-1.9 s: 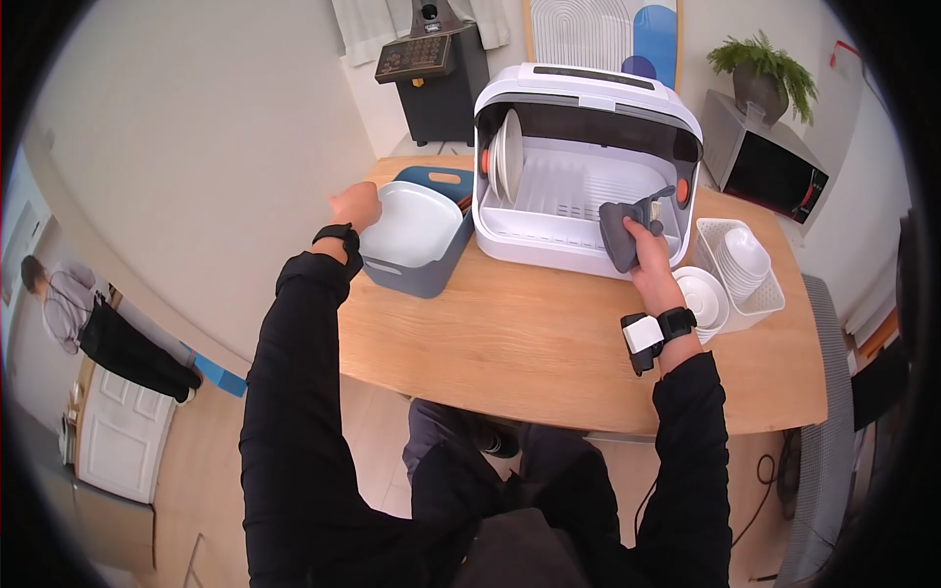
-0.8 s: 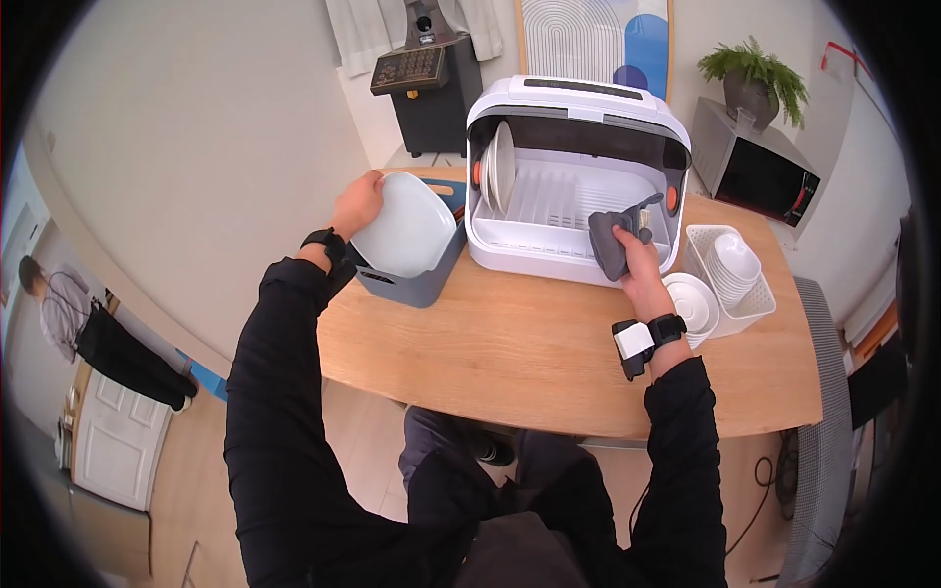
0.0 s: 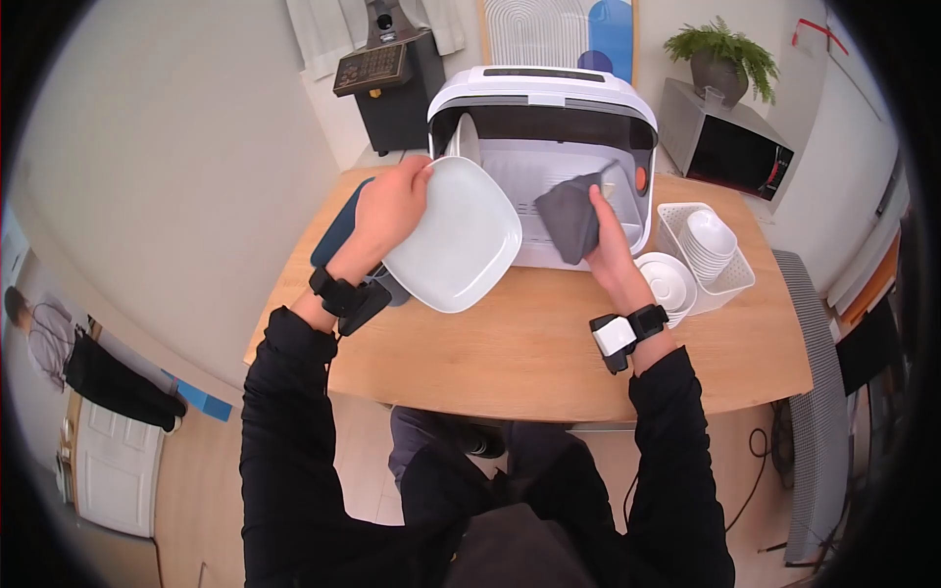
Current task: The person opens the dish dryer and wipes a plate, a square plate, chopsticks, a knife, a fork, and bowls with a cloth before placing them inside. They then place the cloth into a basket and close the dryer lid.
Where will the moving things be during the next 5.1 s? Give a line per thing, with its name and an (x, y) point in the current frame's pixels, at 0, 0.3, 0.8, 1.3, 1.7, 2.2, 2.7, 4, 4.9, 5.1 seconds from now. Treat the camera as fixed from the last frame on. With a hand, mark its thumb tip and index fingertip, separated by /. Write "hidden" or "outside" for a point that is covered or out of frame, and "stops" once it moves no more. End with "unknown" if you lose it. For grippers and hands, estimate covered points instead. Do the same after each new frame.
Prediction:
white square plate: (453, 235) (496, 226) (528, 233) (509, 216) (513, 225) (506, 213) (512, 217) (542, 152) (520, 169) (544, 150)
gray cloth: (569, 216) (578, 208) (589, 178) (632, 187) (556, 236) (551, 235) (547, 238) (571, 215) (557, 206) (568, 207)
left hand: (425, 169)/(425, 165) (472, 161)/(471, 155) (511, 168)/(512, 162) (485, 160)/(487, 154) (505, 170)/(509, 163) (484, 160)/(490, 152) (495, 176)/(514, 160) (492, 167)/(476, 138) (474, 157)/(468, 122) (486, 158)/(476, 131)
right hand: (593, 190)/(575, 193) (622, 175)/(600, 176) (612, 157)/(582, 151) (666, 152)/(647, 152) (577, 173)/(573, 153) (544, 191)/(549, 169) (535, 202)/(544, 183) (594, 147)/(606, 136) (564, 169)/(576, 149) (591, 154)/(607, 140)

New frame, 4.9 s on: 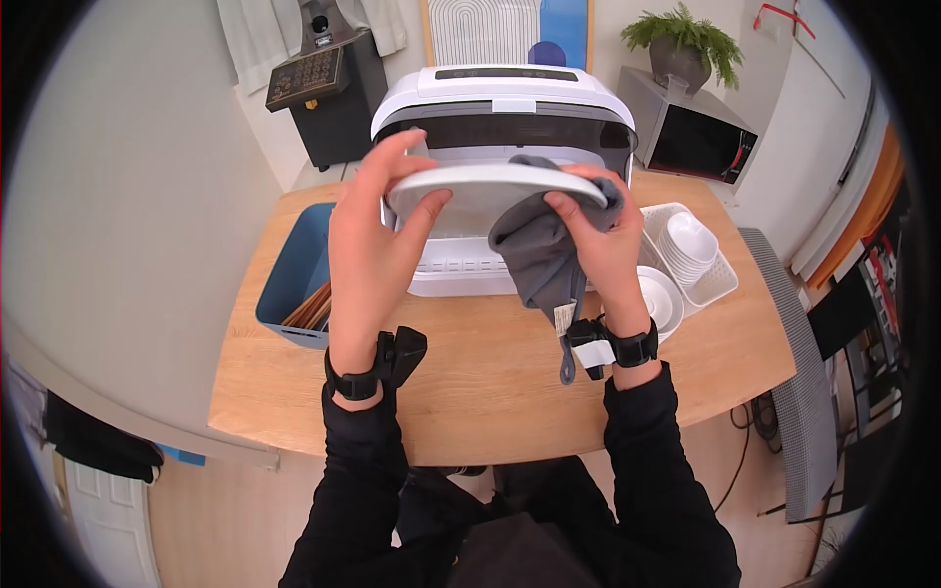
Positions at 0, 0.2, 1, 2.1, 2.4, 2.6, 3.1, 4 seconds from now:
white square plate: (493, 198) (517, 169) (500, 204) (501, 228) (484, 222) (494, 229) (503, 182) (492, 190)
gray cloth: (543, 244) (553, 241) (546, 240) (557, 167) (531, 183) (548, 192) (574, 188) (557, 209)
left hand: (438, 192)/(429, 148) (451, 188)/(434, 153) (426, 199)/(444, 177) (443, 205)/(442, 179) (434, 205)/(441, 175) (448, 221)/(467, 195) (436, 189)/(426, 158) (413, 170)/(442, 165)
right hand: (549, 198)/(562, 172) (580, 176)/(595, 156) (541, 209)/(557, 175) (587, 205)/(609, 194) (552, 229)/(566, 197) (550, 218)/(553, 174) (566, 190)/(574, 163) (560, 210)/(556, 181)

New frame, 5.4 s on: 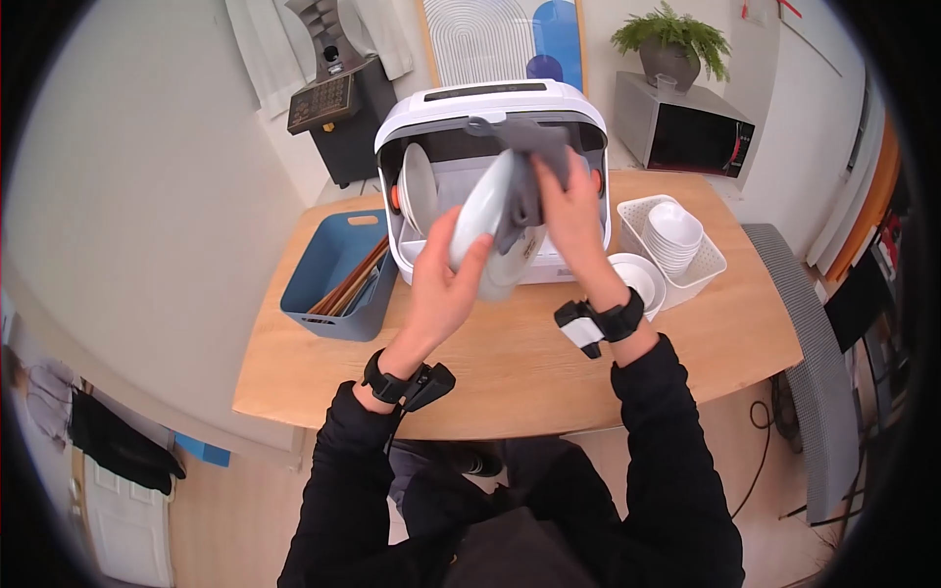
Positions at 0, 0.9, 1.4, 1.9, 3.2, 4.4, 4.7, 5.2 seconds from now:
white square plate: (496, 225) (497, 234) (472, 204) (436, 186) stops
gray cloth: (526, 173) (564, 246) (553, 240) (542, 241) stops
left hand: (488, 240)/(474, 205) (445, 237)/(445, 230) (431, 178)/(431, 202) (414, 149)/(401, 172) (413, 159)/(408, 152) (432, 153)/(429, 142) (434, 159)/(431, 146) (417, 163)/(418, 149)
right hand: (533, 170)/(531, 144) (551, 228)/(544, 229) (548, 219)/(539, 228) (550, 218)/(541, 226) (564, 213)/(552, 218) (555, 214)/(547, 220) stops

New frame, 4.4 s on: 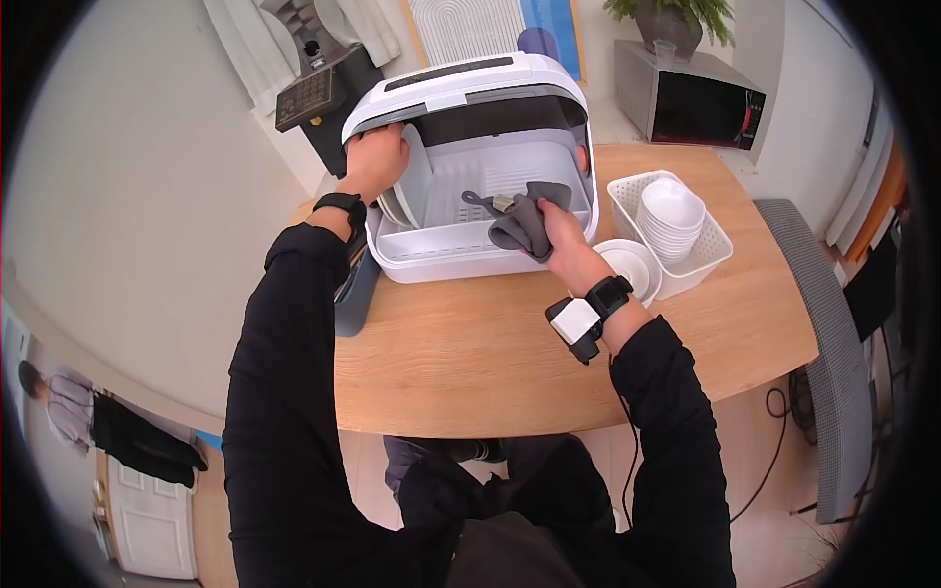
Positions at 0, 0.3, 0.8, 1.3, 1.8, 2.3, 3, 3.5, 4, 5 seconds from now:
gray cloth: (526, 220) (525, 220) (531, 220) (536, 202) (544, 208) (543, 208) (542, 208) (537, 206) (472, 225) (493, 199)
bunch of dark brown chopsticks: hidden hidden hidden (319, 279) (319, 279) (320, 275) (296, 255) (287, 250) (429, 235) (422, 247)
left hand: (401, 143)/(398, 132) (402, 150)/(400, 136) (381, 157)/(384, 141) (309, 240)/(310, 233) (330, 290)/(320, 282) (327, 284)/(320, 279) (310, 263)/(310, 260) (309, 255)/(309, 244) (444, 241)/(457, 242) (418, 268)/(415, 282)
right hand: (538, 197)/(532, 204) (541, 197)/(530, 204) (540, 196)/(531, 202) (551, 177)/(564, 174) (551, 185)/(549, 185) (548, 186)/(547, 187) (549, 186)/(548, 187) (551, 181)/(558, 188) (478, 203)/(468, 201) (500, 173)/(496, 174)

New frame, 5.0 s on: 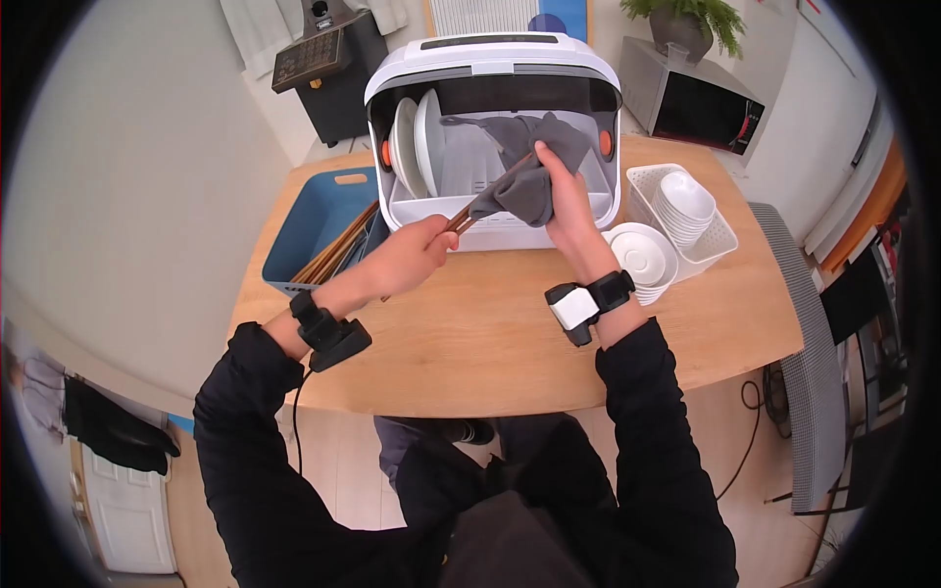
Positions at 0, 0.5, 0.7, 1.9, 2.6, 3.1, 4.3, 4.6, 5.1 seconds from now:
gray cloth: (529, 171) (517, 196) (525, 181) (506, 202) (505, 243) (510, 243) (530, 177) (521, 206) (542, 205)
bunch of dark brown chopsticks: (479, 207) (459, 223) (467, 236) (518, 224) (470, 218) (448, 222) (481, 237) (474, 234) (450, 210)
left hand: (451, 234)/(444, 249) (425, 243)/(420, 237) (451, 260)/(439, 263) (435, 185)/(429, 161) (403, 168)/(407, 173) (459, 225)/(449, 223) (473, 243)/(476, 249) (464, 239)/(460, 231) (444, 216)/(439, 213)
right hand: (542, 145)/(533, 147) (516, 165)/(517, 173) (521, 154)/(526, 148) (501, 182)/(493, 186) (492, 232)/(491, 224) (502, 235)/(505, 214) (522, 173)/(531, 155) (538, 159)/(535, 155) (608, 159)/(571, 151)

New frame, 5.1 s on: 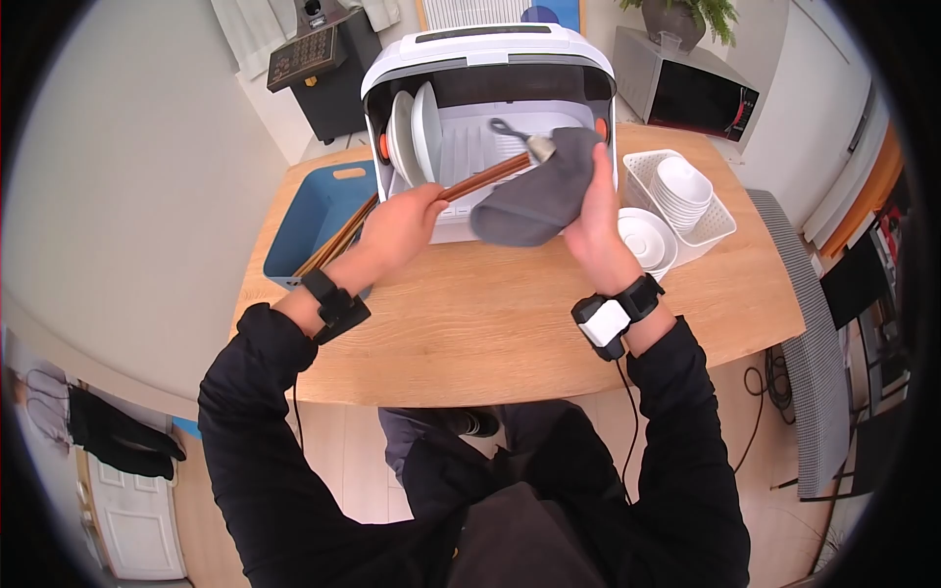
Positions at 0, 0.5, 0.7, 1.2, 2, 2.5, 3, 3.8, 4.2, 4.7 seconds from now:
gray cloth: (541, 191) (601, 181) (607, 181) (600, 182) (587, 187) (581, 189) (578, 190) (517, 194) (537, 179) (526, 201)
bunch of dark brown chopsticks: (451, 193) (508, 187) (516, 200) (473, 206) (473, 206) (473, 206) (473, 206) (473, 206) (473, 206) hidden
bunch of light wooden chopsticks: (338, 240) (338, 240) (338, 240) (338, 240) (338, 240) (337, 223) (333, 221) (375, 180) (484, 188) (471, 199)
left hand: (444, 204)/(439, 202) (496, 194)/(492, 190) (501, 208)/(496, 200) (494, 208)/(493, 202) (341, 250)/(326, 239) (334, 242)/(326, 234) (331, 239)/(328, 230) (382, 210)/(385, 200) (465, 204)/(469, 207) (457, 211)/(458, 203)
right hand: (604, 143)/(567, 137) (663, 141)/(631, 131) (664, 142)/(634, 134) (656, 142)/(623, 129) (639, 146)/(610, 137) (634, 147)/(606, 138) (629, 147)/(602, 140) (565, 138)/(538, 138) (563, 138)/(550, 126) (553, 158)/(542, 154)

